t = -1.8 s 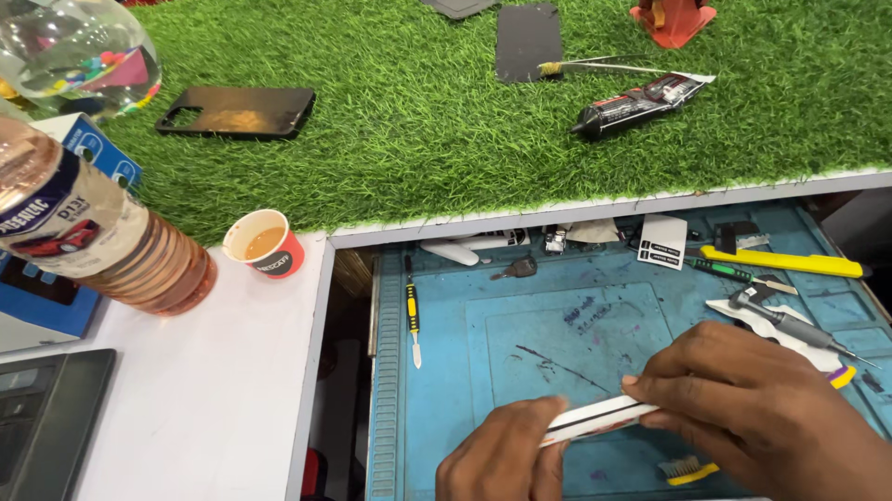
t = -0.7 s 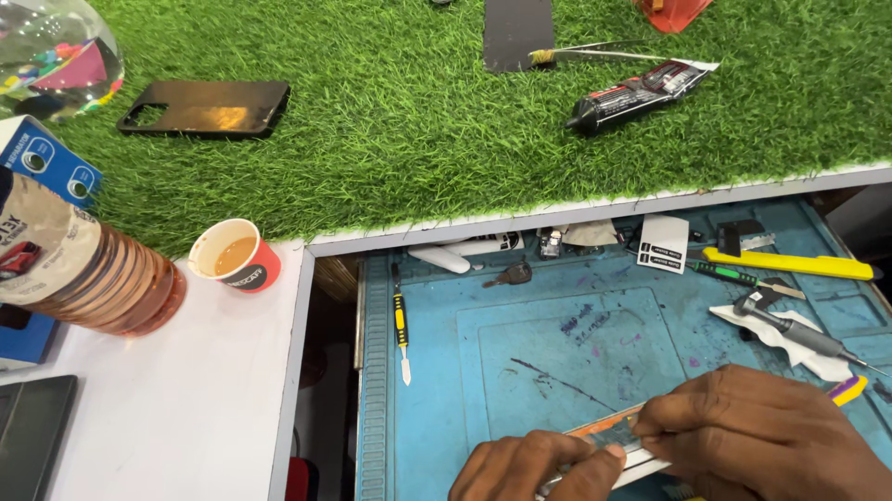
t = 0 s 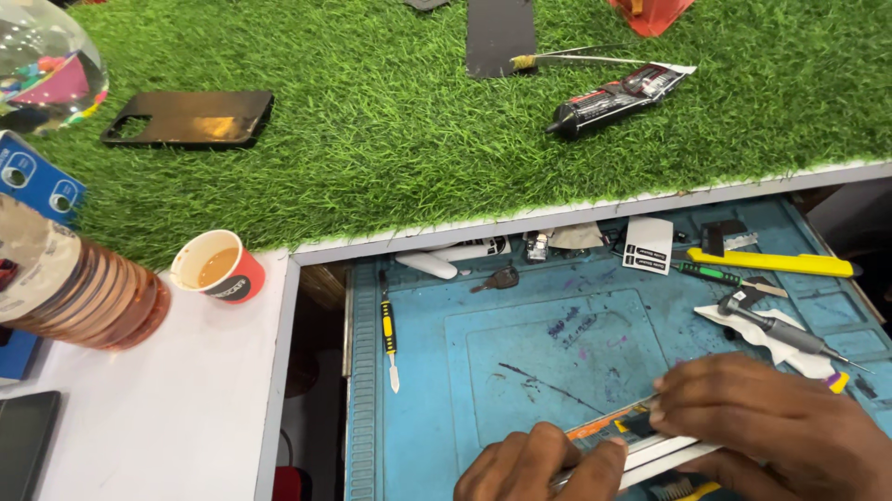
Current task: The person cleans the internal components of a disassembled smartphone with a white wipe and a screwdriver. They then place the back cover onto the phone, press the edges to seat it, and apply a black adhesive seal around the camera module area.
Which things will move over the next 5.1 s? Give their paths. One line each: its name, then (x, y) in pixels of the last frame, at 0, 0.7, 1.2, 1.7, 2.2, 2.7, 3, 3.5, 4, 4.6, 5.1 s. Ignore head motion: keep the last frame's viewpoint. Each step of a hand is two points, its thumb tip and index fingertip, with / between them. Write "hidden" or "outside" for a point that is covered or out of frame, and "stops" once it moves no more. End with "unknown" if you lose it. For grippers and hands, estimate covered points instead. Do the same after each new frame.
smartphone without back cover: (624, 431) (638, 427) (642, 428) (622, 369) (642, 365) (637, 382) (637, 397) (629, 394) (602, 391) (622, 410) (563, 368)
white and orange packaging sleeve: (655, 465) (662, 465) (658, 461) (633, 409) (624, 427) (632, 437) (638, 442) (637, 436) (598, 441) (611, 448) (566, 433)
left hand: (615, 464)/(603, 443) (602, 467)/(598, 455) (600, 476)/(586, 449) (573, 429)/(547, 409) (600, 434)/(579, 396) (603, 450)/(578, 410) (609, 453)/(580, 417) (601, 450)/(578, 413) (581, 459)/(562, 415) (576, 451)/(558, 412) (542, 434)/(538, 362)
right hand: (685, 465)/(663, 418) (721, 444)/(718, 415) (742, 439)/(720, 417) (720, 395)/(699, 330) (698, 426)/(675, 341) (721, 404)/(692, 368) (717, 408)/(695, 384) (718, 389)/(685, 374) (728, 409)/(698, 383) (732, 423)/(716, 393) (668, 448)/(638, 403)

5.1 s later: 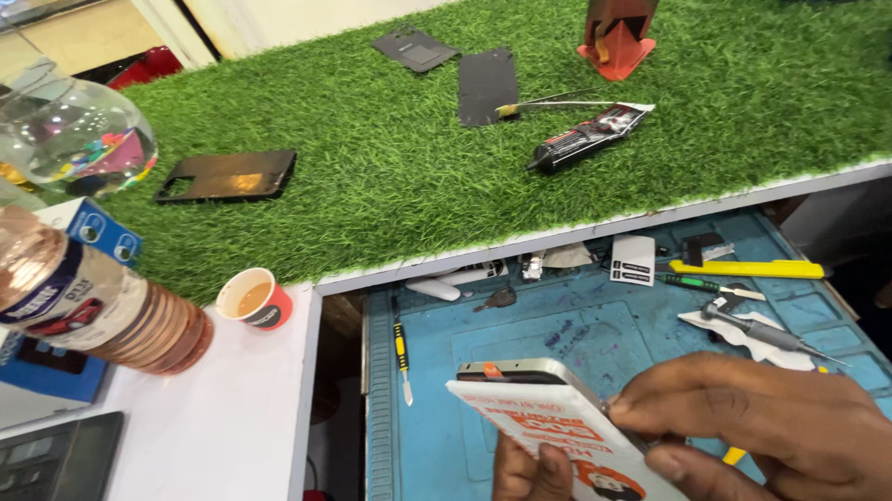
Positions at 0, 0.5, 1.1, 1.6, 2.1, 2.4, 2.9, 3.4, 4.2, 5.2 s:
smartphone without back cover: (564, 380) (571, 411) (567, 352) (570, 387) (562, 397) (562, 399) (561, 392) (537, 402) (538, 408) (545, 411)
white and orange packaging sleeve: (571, 443) (568, 446) (578, 389) (573, 421) (565, 431) (565, 435) (571, 430) (546, 444) (574, 475) (578, 484)
left hand: (549, 445)/(545, 378) (554, 422)/(551, 361) (551, 388)/(523, 343) (534, 388)/(511, 349) (508, 397)/(507, 359) (515, 402)/(508, 363) (538, 405)/(527, 374) (471, 402)/(541, 354) (451, 407)/(538, 361) (461, 412)/(545, 366)
right hand: (665, 449)/(634, 407) (645, 466)/(620, 416) (634, 364)/(592, 323) (642, 441)/(603, 392) (679, 484)/(646, 419) (673, 480)/(648, 426) (669, 467)/(648, 414) (629, 468)/(630, 425) (627, 496)/(649, 478) (677, 481)/(681, 415)

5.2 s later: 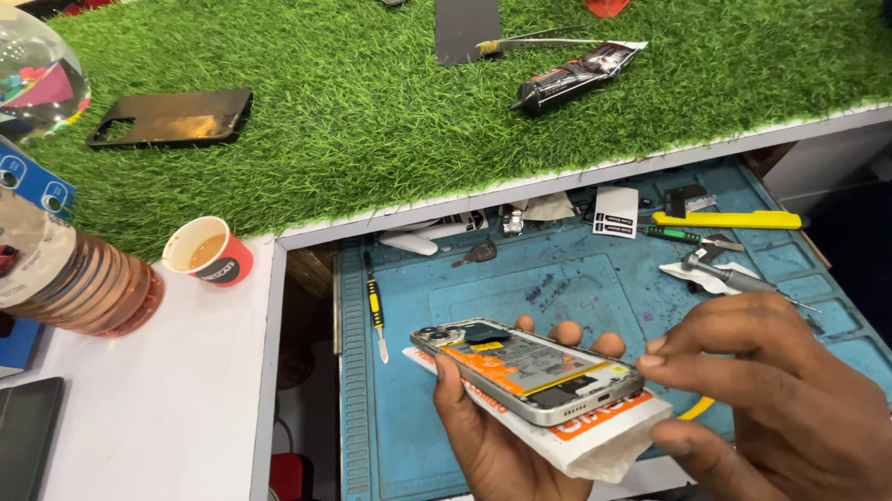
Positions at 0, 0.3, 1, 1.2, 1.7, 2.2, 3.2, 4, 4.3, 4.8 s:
smartphone without back cover: (525, 367) (522, 365) (512, 353) (506, 354) (510, 316) (561, 287) (643, 290) (715, 310) (706, 321) (718, 313)
white and orange packaging sleeve: (557, 436) (556, 429) (522, 396) (512, 396) (539, 365) (533, 333) (508, 355) stops
left hand: (441, 371)/(526, 323) (441, 369)/(522, 322) (436, 366)/(508, 325) (435, 368)/(500, 325) (528, 321)/(475, 288) (581, 359)/(462, 276) (496, 369)/(450, 312) (648, 433)/(628, 375) (665, 436)/(632, 388) (617, 435)/(612, 400)
right hand: (654, 429)/(661, 366) (638, 438)/(655, 369) (604, 422)/(620, 385) (595, 434)/(606, 396) (622, 393)/(585, 332) (606, 358)/(582, 313) (718, 332)/(662, 299) (751, 314)/(702, 285) (749, 316)/(710, 313) (759, 322)/(723, 312)

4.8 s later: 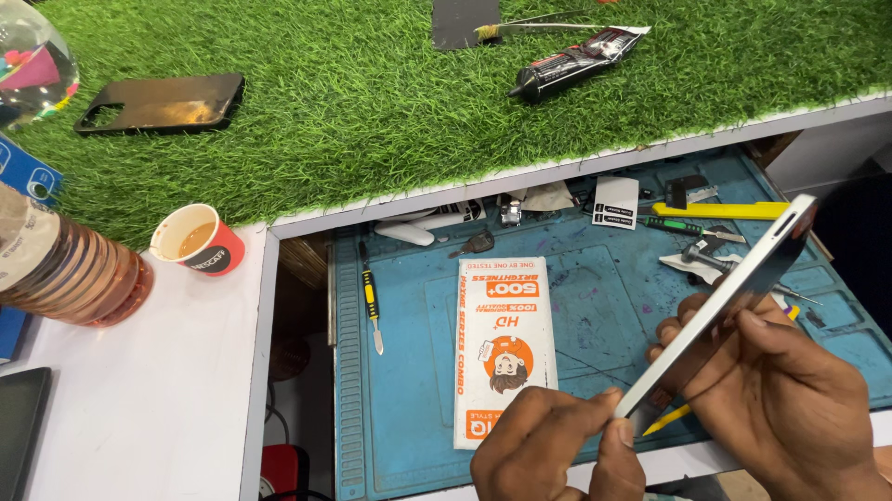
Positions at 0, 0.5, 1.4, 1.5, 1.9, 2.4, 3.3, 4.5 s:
smartphone without back cover: (718, 306) (665, 315) (635, 316) (634, 316) (694, 299) (632, 320) (605, 335) (595, 344)
left hand: (614, 428)/(609, 393) (618, 428)/(589, 338) (629, 389)/(583, 316) (629, 391)/(583, 320) (575, 386)/(555, 347) (553, 391)/(548, 370) (583, 355)/(541, 290) (563, 377)/(547, 352)
right hand: (758, 315)/(722, 305) (708, 299)/(671, 285) (680, 309)/(637, 301) (677, 308)/(634, 301) (715, 333)/(714, 255) (652, 336)/(635, 287) (625, 331)/(579, 276) (635, 359)/(622, 325)

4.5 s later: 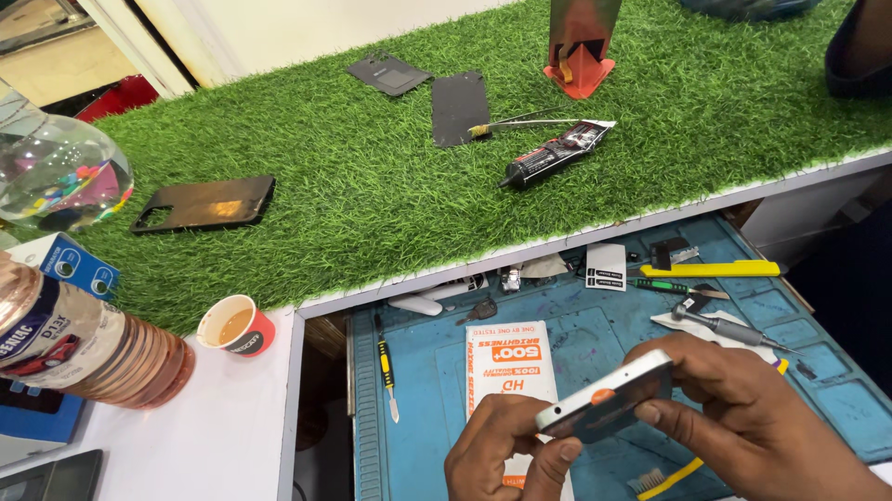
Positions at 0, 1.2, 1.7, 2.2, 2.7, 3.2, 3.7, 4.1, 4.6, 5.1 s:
smartphone without back cover: (606, 399) (661, 361) (668, 350) (636, 326) (528, 372) (539, 381) (572, 405) stops
white and orange packaging sleeve: (511, 383) (530, 368) (523, 368) (527, 421) (587, 450) stops
grey screwdriver: (733, 330) (733, 330) (733, 330) (733, 330) (733, 330) (733, 330) (733, 330) (733, 330) (733, 330) (733, 306)
left hand: (575, 436)/(557, 410) (546, 451)/(509, 351) (515, 426)/(487, 345) (459, 382)/(462, 345) (462, 418)/(443, 354) (516, 473)/(473, 377) (535, 492)/(487, 387) (566, 475)/(523, 372) (607, 475)/(564, 348) (549, 467)/(553, 348)
right hand: (647, 414)/(631, 379) (670, 338)/(650, 285) (672, 307)/(646, 273) (659, 312)/(640, 286) (579, 392)/(541, 363) (580, 427)/(552, 404) (637, 349)/(617, 313) (713, 293)/(705, 267) (746, 289)/(727, 273) (724, 321)/(717, 290)

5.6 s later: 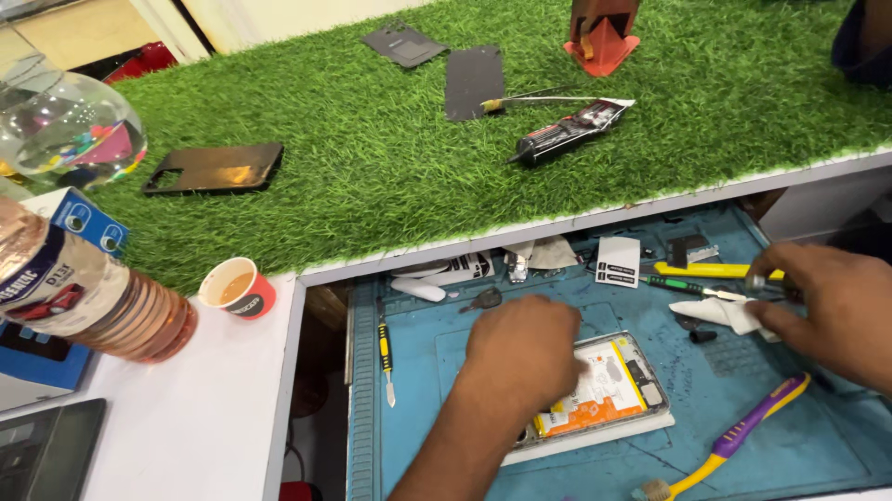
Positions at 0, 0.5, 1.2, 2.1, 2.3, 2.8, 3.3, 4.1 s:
grey screwdriver: (769, 285) (746, 265) (637, 254) (594, 375) (579, 374) (520, 300) (526, 340) (510, 364)
left hand: (567, 371)/(557, 340) (534, 310)/(550, 308) (527, 298)/(526, 312) (536, 394)/(548, 402) (536, 386)/(543, 398) (511, 330)/(504, 323) (493, 398)/(524, 365) (501, 409)/(521, 366)
right hand: (751, 307)/(754, 269) (744, 307)/(745, 234) (651, 267)/(698, 221) (644, 374)/(711, 315) (624, 384)/(705, 313) (568, 296)/(619, 227) (560, 360)/(583, 308) (557, 371)/(564, 333)

